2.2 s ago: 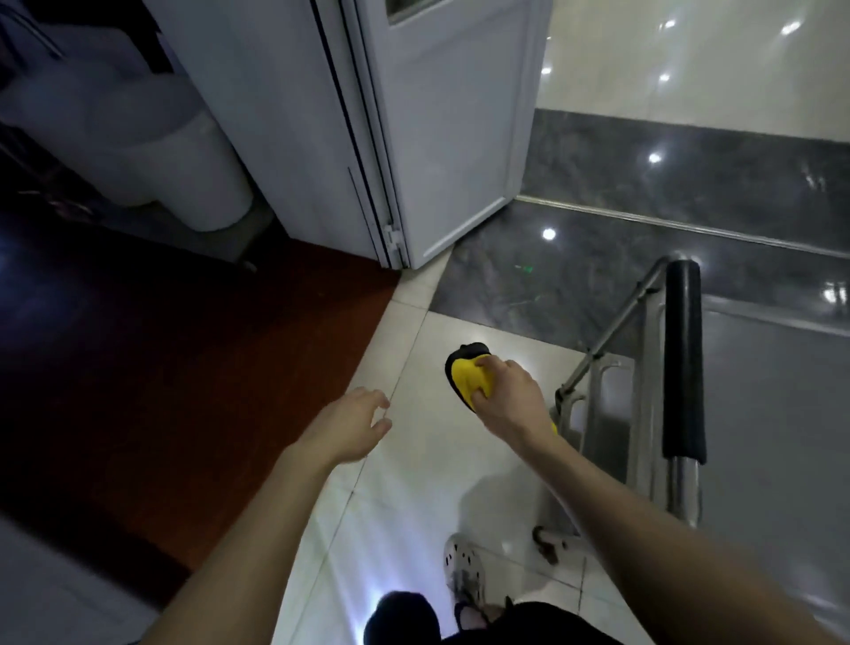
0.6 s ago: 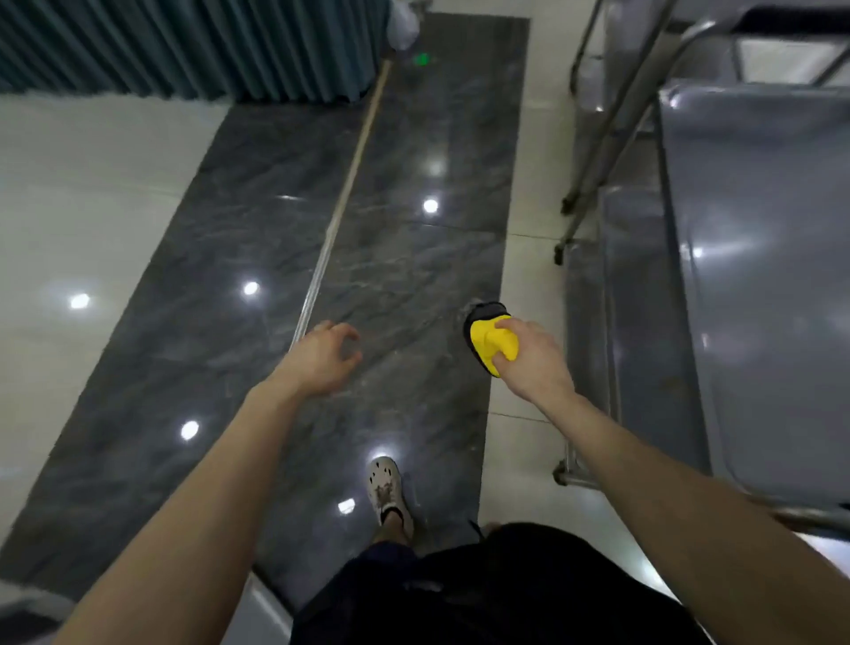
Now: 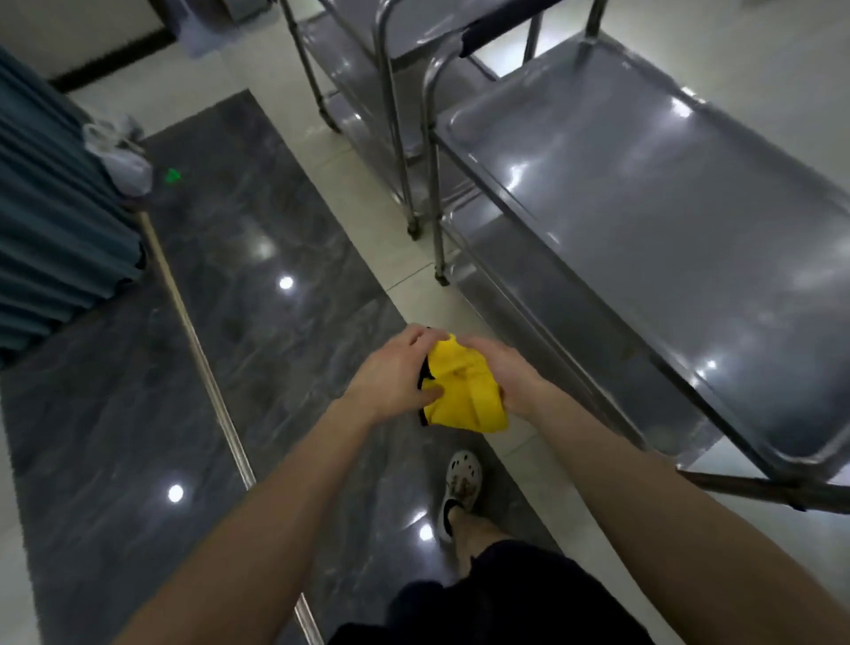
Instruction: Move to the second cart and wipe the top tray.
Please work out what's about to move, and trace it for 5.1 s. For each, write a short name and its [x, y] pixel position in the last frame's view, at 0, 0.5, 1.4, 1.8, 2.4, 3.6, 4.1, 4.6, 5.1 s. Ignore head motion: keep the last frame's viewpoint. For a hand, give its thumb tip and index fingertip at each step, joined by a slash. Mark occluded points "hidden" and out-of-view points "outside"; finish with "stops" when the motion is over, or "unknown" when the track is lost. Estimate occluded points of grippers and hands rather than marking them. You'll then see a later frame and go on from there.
yellow cloth with black trim: [462, 387] [435, 325] [478, 272] [501, 257] [507, 258] [529, 239] [522, 191] [529, 261] [567, 220]
left hand: [441, 392]/[445, 339] [419, 301]/[430, 285] [464, 249]/[475, 249] [452, 205]/[437, 195] [455, 187]/[449, 200] stops
right hand: [457, 342]/[455, 349] [448, 320]/[450, 296] [501, 289]/[521, 274] [488, 248]/[510, 240] [485, 245]/[511, 236] [504, 227]/[532, 219] [496, 180]/[520, 171] [506, 250]/[530, 240] [541, 203]/[568, 199]

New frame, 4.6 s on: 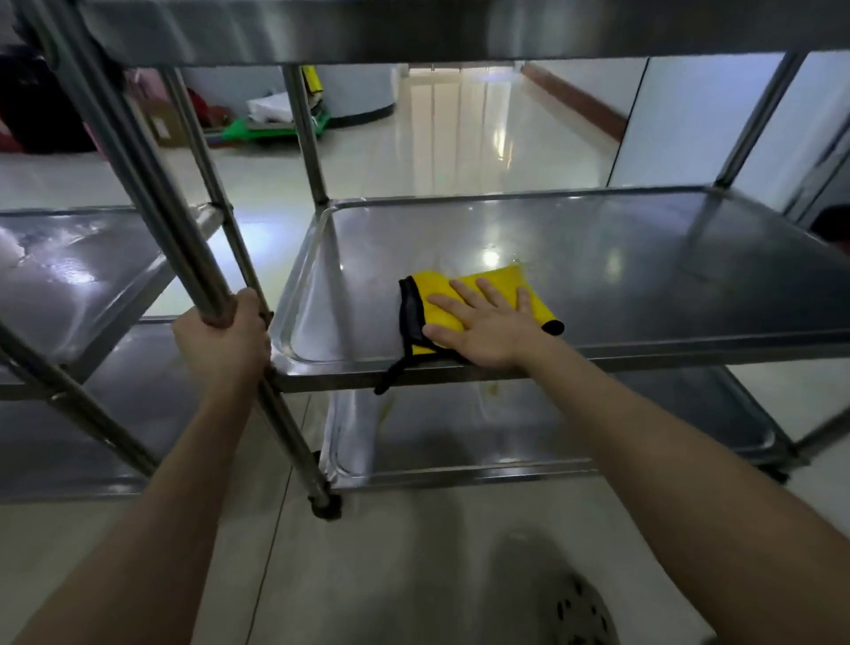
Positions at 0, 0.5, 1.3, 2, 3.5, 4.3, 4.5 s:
yellow cloth with black trim: [471, 311] [436, 248] [539, 307] [582, 245] [788, 283] [752, 238] [795, 263]
left hand: [248, 295]/[257, 317] [248, 300]/[254, 320] [249, 296]/[217, 310] [458, 308]/[439, 307] [554, 296]/[534, 284] [564, 290]/[537, 280] [569, 291]/[539, 283]
right hand: [427, 327]/[433, 294] [388, 253]/[407, 234] [489, 316]/[503, 283] [536, 247]/[550, 230] [746, 285]/[733, 261] [710, 241]/[710, 222] [746, 264]/[744, 244]

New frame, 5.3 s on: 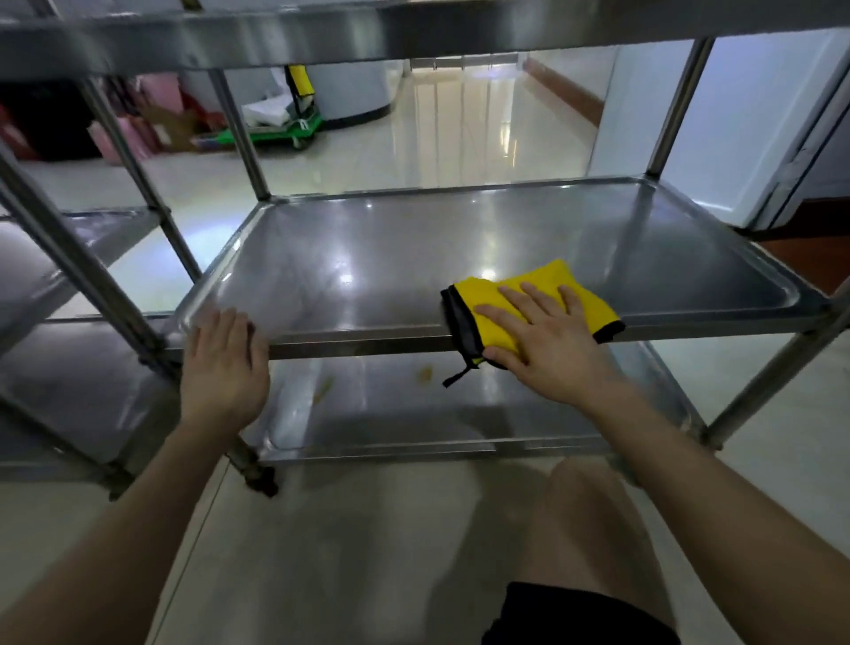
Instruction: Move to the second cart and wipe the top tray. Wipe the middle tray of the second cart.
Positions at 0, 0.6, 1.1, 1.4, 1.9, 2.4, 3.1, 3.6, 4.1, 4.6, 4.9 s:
yellow cloth with black trim: [526, 314] [360, 318] [263, 263] [261, 261] [271, 329] [275, 347] [324, 459] [345, 431] [418, 402] [314, 406] [365, 415]
left hand: [254, 336]/[238, 329] [134, 288]/[119, 300] [136, 302]/[133, 309] [140, 299]/[134, 305] [170, 347]/[137, 351] [224, 353]/[220, 355] [278, 439]/[266, 437] [251, 428]/[215, 439] [247, 399]/[240, 414] [243, 403]/[235, 414] [245, 406]/[239, 412]
right hand: [487, 348]/[484, 308] [320, 356]/[320, 311] [201, 284]/[231, 253] [200, 280]/[224, 251] [245, 378]/[226, 326] [303, 316]/[307, 301] [354, 439]/[370, 417] [301, 441]/[314, 411] [374, 408]/[402, 376] [271, 421]/[289, 389] [327, 432]/[340, 401]

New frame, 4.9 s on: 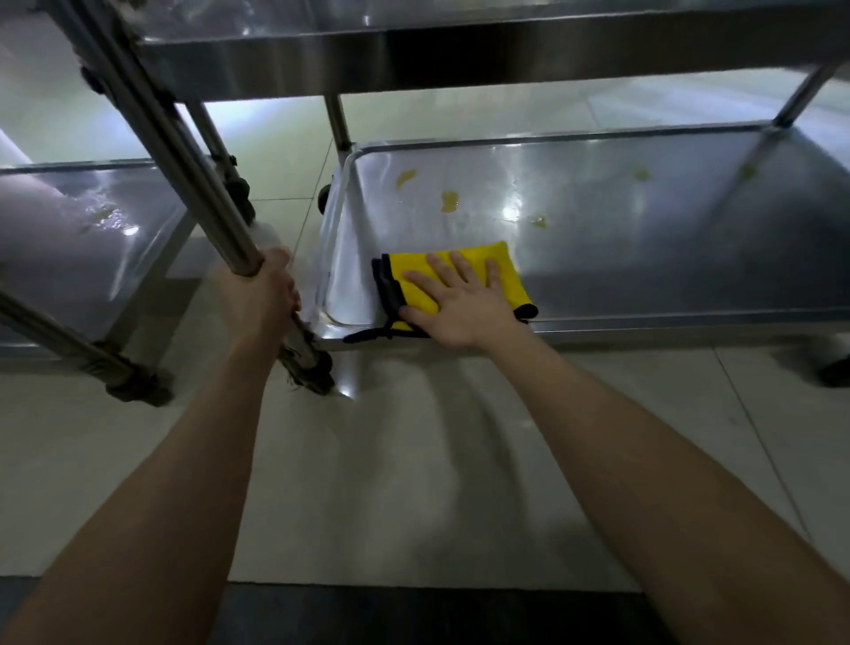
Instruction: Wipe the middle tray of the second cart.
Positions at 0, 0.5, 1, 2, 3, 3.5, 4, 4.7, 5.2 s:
yellow cloth with black trim: [452, 287] [525, 239] [370, 290] [531, 235] [672, 293] [835, 252] [680, 266] [719, 238] [847, 266]
left hand: [285, 258]/[277, 265] [277, 255]/[270, 269] [279, 258]/[272, 270] [406, 293]/[394, 288] [574, 261]/[556, 259] [581, 273]/[560, 264] [563, 276]/[550, 268] stops
right hand: [402, 307]/[411, 270] [465, 245]/[493, 214] [319, 314]/[322, 274] [475, 241]/[497, 211] [646, 313]/[623, 275] [773, 237]/[794, 219] [659, 281]/[643, 246] [667, 239]/[676, 210] [796, 264]/[800, 233]

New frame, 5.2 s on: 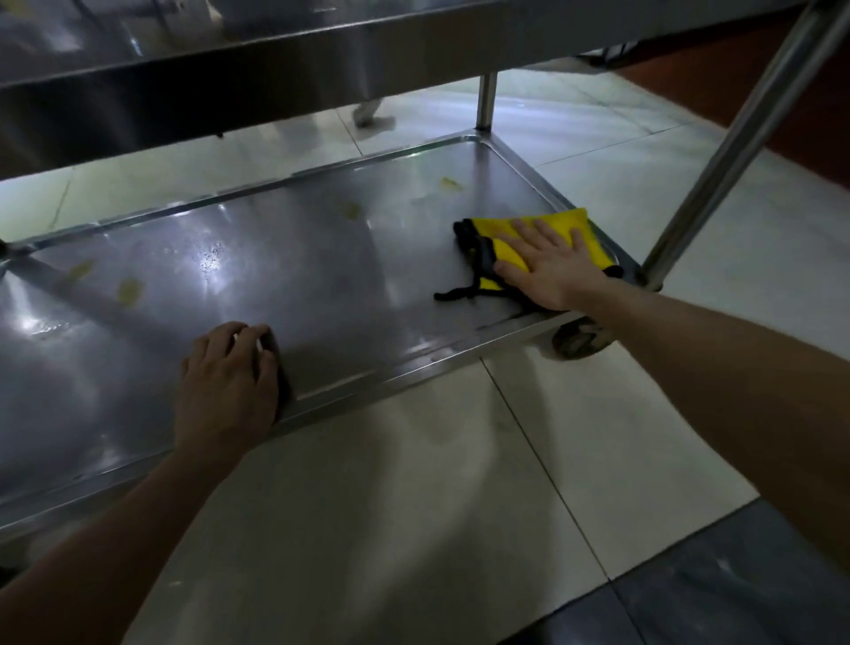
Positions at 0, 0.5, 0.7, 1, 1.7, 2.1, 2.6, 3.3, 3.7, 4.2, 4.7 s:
yellow cloth with black trim: [538, 254] [389, 334] [419, 318] [543, 248] [301, 342] [314, 334] [1, 428] [236, 413] [504, 320] [500, 339] [89, 487]
left hand: [264, 352]/[262, 339] [265, 353]/[262, 339] [264, 353]/[261, 335] [267, 354]/[266, 340] [94, 408]/[95, 397] outside outside [54, 522]/[41, 496] [301, 407]/[306, 386] [276, 437]/[280, 427] [25, 550]/[62, 482]
right hand: [498, 264]/[500, 231] [351, 374]/[341, 328] [404, 349]/[385, 306] [495, 256]/[513, 223] [267, 313]/[330, 279] [235, 335]/[324, 288] outside [227, 471]/[197, 398] [496, 366]/[478, 299] [477, 339]/[465, 321] [136, 480]/[94, 407]

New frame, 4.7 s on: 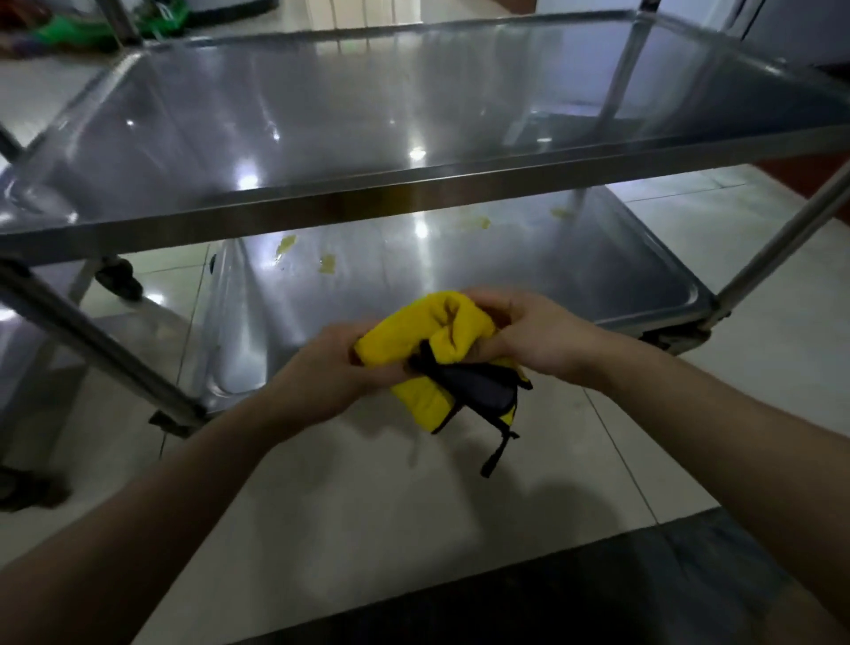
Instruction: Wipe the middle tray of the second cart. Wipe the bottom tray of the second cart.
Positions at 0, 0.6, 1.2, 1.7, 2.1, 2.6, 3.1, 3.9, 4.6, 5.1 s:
yellow cloth with black trim: [436, 354] [374, 417] hidden hidden hidden hidden outside outside outside outside
left hand: [421, 374]/[417, 351] [317, 403]/[306, 391] unknown
right hand: [458, 355]/[433, 316] [447, 415]/[457, 410] unknown

